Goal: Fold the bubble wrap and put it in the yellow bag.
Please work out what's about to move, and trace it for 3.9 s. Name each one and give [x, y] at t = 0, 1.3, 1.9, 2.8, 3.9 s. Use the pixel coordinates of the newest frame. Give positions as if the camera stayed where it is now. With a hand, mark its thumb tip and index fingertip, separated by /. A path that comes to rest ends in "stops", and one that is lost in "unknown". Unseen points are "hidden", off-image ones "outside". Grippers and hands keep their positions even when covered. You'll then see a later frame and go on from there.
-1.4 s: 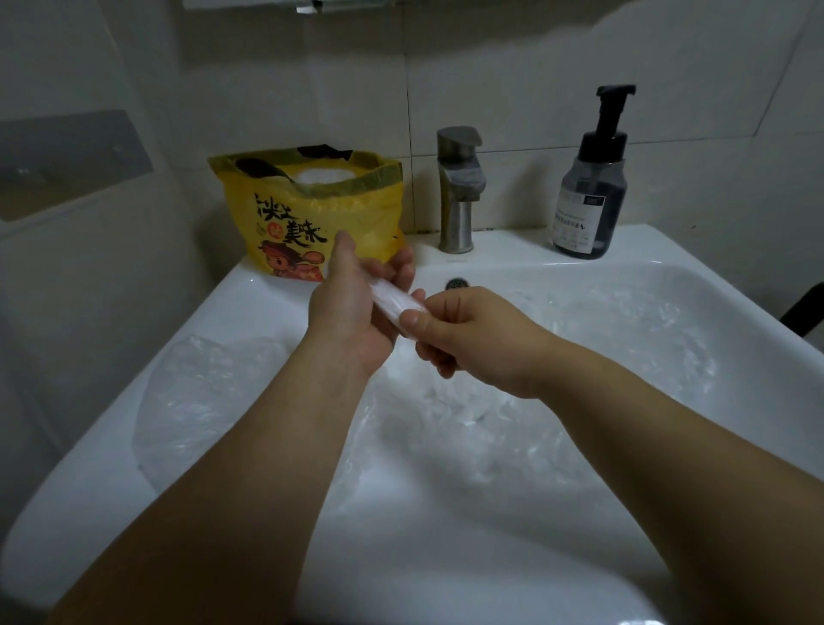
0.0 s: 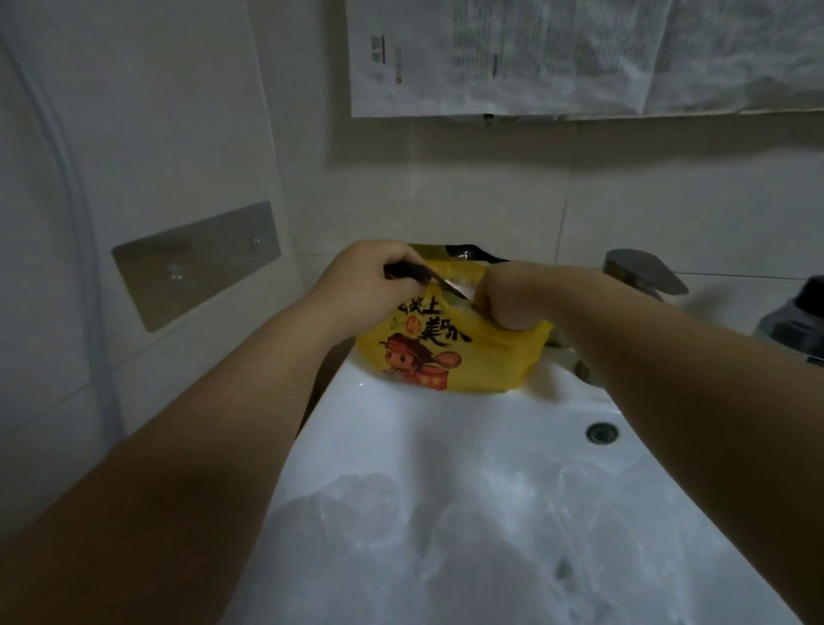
yellow printed bag: [444, 338] [452, 334] [453, 325] [459, 346] [459, 346]
clear plastic wrap: [476, 570] [476, 570] [476, 570] [476, 570] [595, 451]
left hand: [425, 279]/[436, 273] [437, 269]/[424, 276] [445, 280]/[433, 259] [466, 491]/[461, 461] [563, 461]/[561, 453]
right hand: [489, 295]/[477, 289] [502, 277]/[505, 284] [522, 275]/[516, 246] [480, 592]/[483, 529] [721, 435]/[690, 447]

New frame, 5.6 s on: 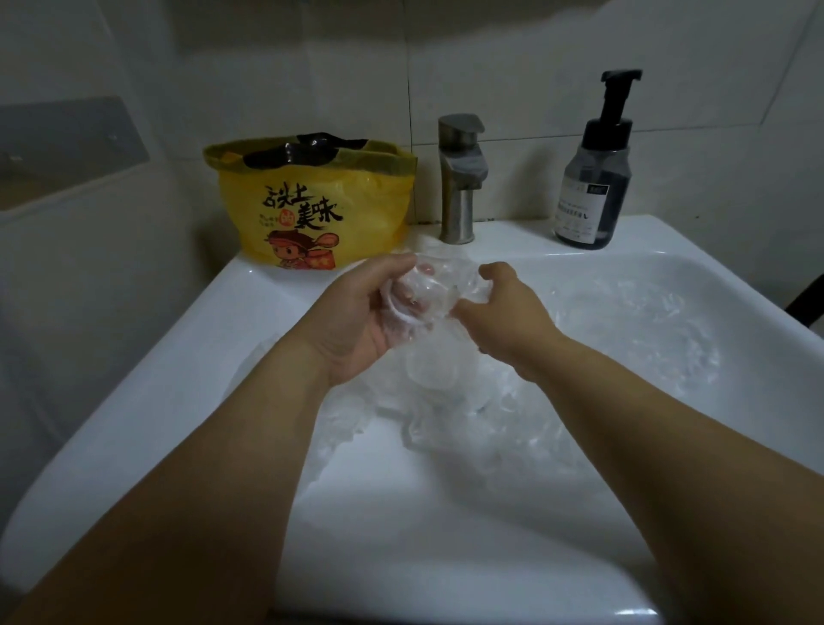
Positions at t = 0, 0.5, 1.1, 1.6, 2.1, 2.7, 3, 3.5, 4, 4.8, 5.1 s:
clear plastic wrap: [431, 290] [443, 287] [433, 336] [409, 320] [438, 292] [423, 300] [415, 290] [422, 302] [416, 303] [392, 245] [395, 273]
left hand: [426, 263]/[440, 271] [433, 279]/[447, 269] [381, 278]/[405, 284] [369, 268]/[373, 264] [368, 276]/[365, 278] [408, 251]/[413, 274] [349, 222]/[366, 227] [370, 269]/[379, 252] [354, 262]/[360, 251] [287, 198]/[355, 250] [433, 278]/[442, 297]
right hand: [446, 292]/[477, 259] [445, 311]/[464, 271] [469, 271]/[456, 282] [457, 302]/[457, 302] [504, 242]/[508, 246] [473, 226]/[434, 269] [474, 253]/[473, 260] [482, 259]/[476, 240] [485, 263]/[485, 262] [444, 297]/[452, 311] [410, 316]/[416, 336]

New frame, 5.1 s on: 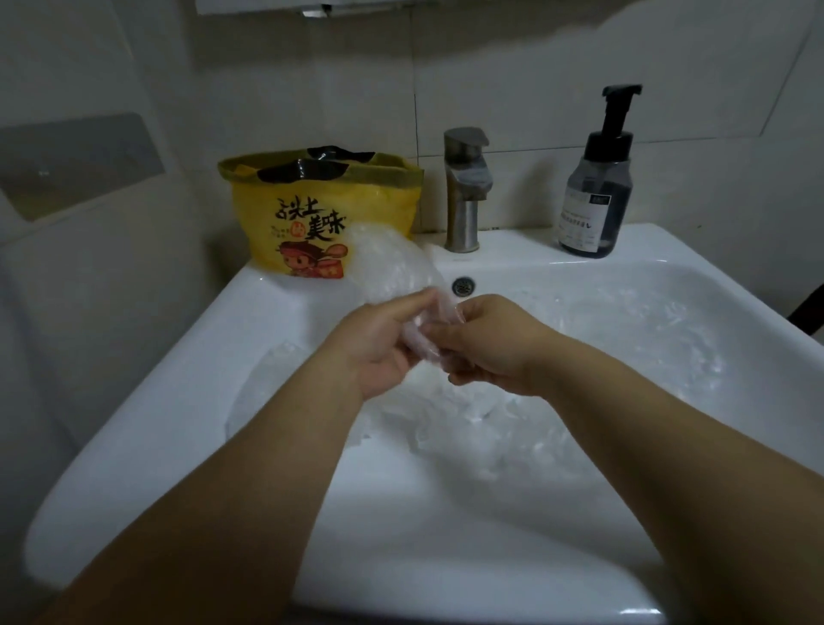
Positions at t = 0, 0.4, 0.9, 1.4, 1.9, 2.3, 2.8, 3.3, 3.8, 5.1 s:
clear plastic wrap: [402, 281] [385, 293] [398, 317] [429, 323] [429, 300] [440, 306] [423, 337] [440, 288] [445, 298] [408, 266]
left hand: [440, 287]/[448, 305] [346, 257]/[358, 262] [382, 298]/[393, 298] [433, 324]/[454, 313] [417, 300]/[438, 285] [439, 292]/[446, 290] [435, 307]/[433, 293] [412, 295]/[425, 290] [407, 309]/[426, 280] [468, 282]/[485, 304]
right hand: [417, 324]/[423, 343] [422, 336]/[420, 346] [409, 340]/[392, 316] [412, 341]/[431, 343] [424, 289]/[444, 290] [456, 283]/[454, 285] [431, 297]/[431, 311] [458, 289]/[449, 282] [475, 299]/[478, 291] [417, 318]/[412, 328]

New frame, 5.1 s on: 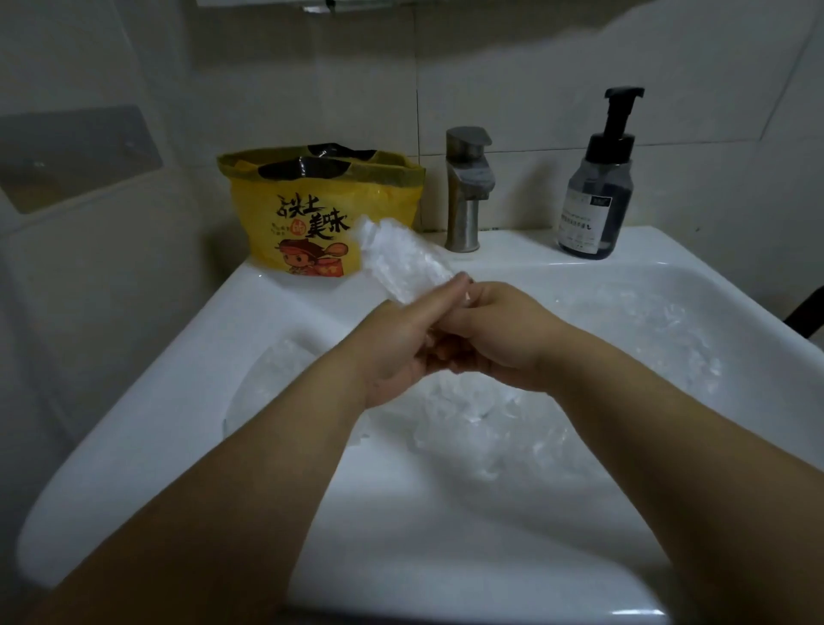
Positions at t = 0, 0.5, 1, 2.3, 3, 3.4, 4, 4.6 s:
clear plastic wrap: [409, 264] [401, 285] [418, 299] [426, 294] [431, 285] [432, 270] [427, 269] [413, 245]
left hand: [470, 281]/[487, 303] [386, 227]/[415, 252] [428, 266]/[428, 259] [419, 276]/[419, 261] [387, 268]/[412, 272] [424, 282]/[416, 258] [414, 272]/[409, 265] [421, 231]/[431, 250]
right hand: [418, 317]/[413, 327] [411, 311]/[412, 332] [425, 269]/[415, 263] [429, 292]/[421, 294] [462, 279]/[446, 267] [454, 286]/[449, 254] [456, 271]/[458, 282] [441, 275]/[435, 306]

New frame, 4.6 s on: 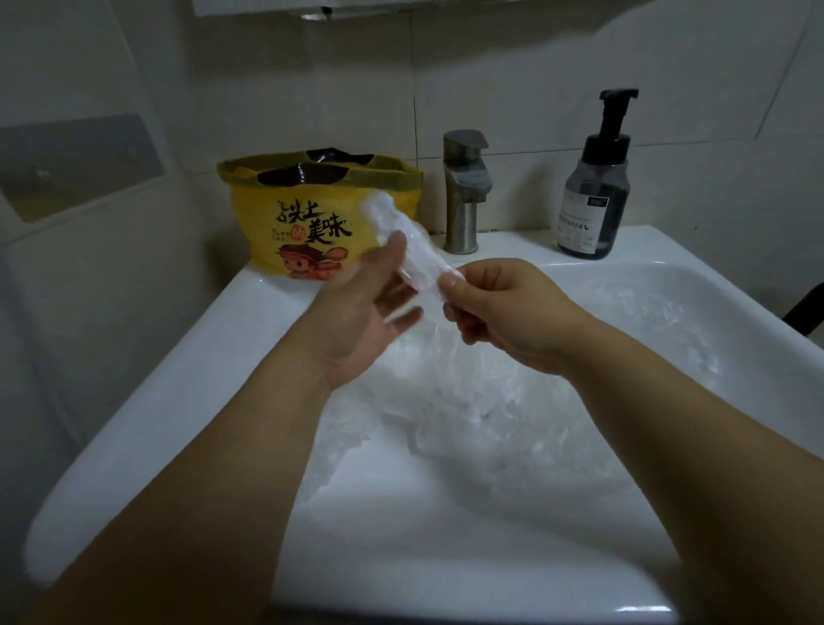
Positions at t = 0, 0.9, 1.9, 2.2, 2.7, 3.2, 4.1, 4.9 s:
clear plastic wrap: [411, 247] [379, 296] [303, 191] [305, 129] [338, 185] hidden hidden hidden
clear plastic wrap: [337, 436] [337, 436] [337, 436] [337, 436] [337, 436] [337, 436] [337, 436] [436, 280]
left hand: [418, 234]/[429, 253] [359, 235]/[381, 247] [258, 147]/[263, 169] [267, 118]/[269, 116] [326, 186]/[324, 183] [317, 154]/[311, 170] [302, 335]/[301, 326] [414, 290]/[420, 285]
right hand: [439, 277]/[433, 308] [398, 308]/[403, 340] [342, 177]/[341, 196] [337, 108]/[336, 119] [351, 176]/[352, 182] [334, 156]/[341, 169] [285, 401]/[313, 331] [474, 225]/[433, 257]

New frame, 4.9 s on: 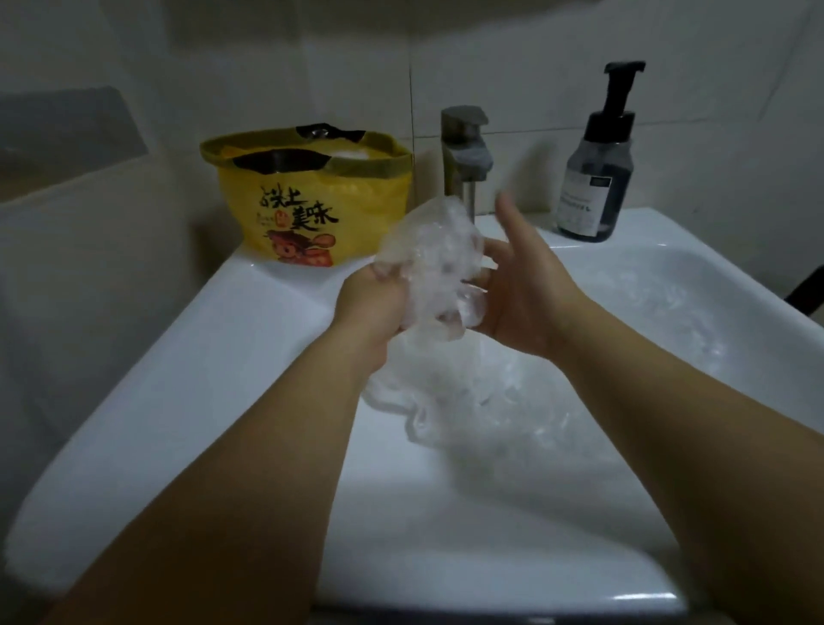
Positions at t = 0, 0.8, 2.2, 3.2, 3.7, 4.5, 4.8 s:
clear plastic wrap: [433, 264] [419, 276] [454, 251] [409, 242] [387, 256] [410, 244] [422, 238]
left hand: [411, 274]/[418, 269] [399, 273]/[408, 274] [397, 256]/[399, 255] [424, 273]/[421, 271] [407, 270]/[414, 270] [400, 279]/[398, 270] [403, 254]/[395, 273]
right hand: [476, 203]/[432, 238] [433, 269]/[445, 230] [511, 233]/[505, 233] [456, 273]/[447, 270] [437, 301]/[434, 305] [490, 244]/[484, 260] [502, 242]/[492, 246]

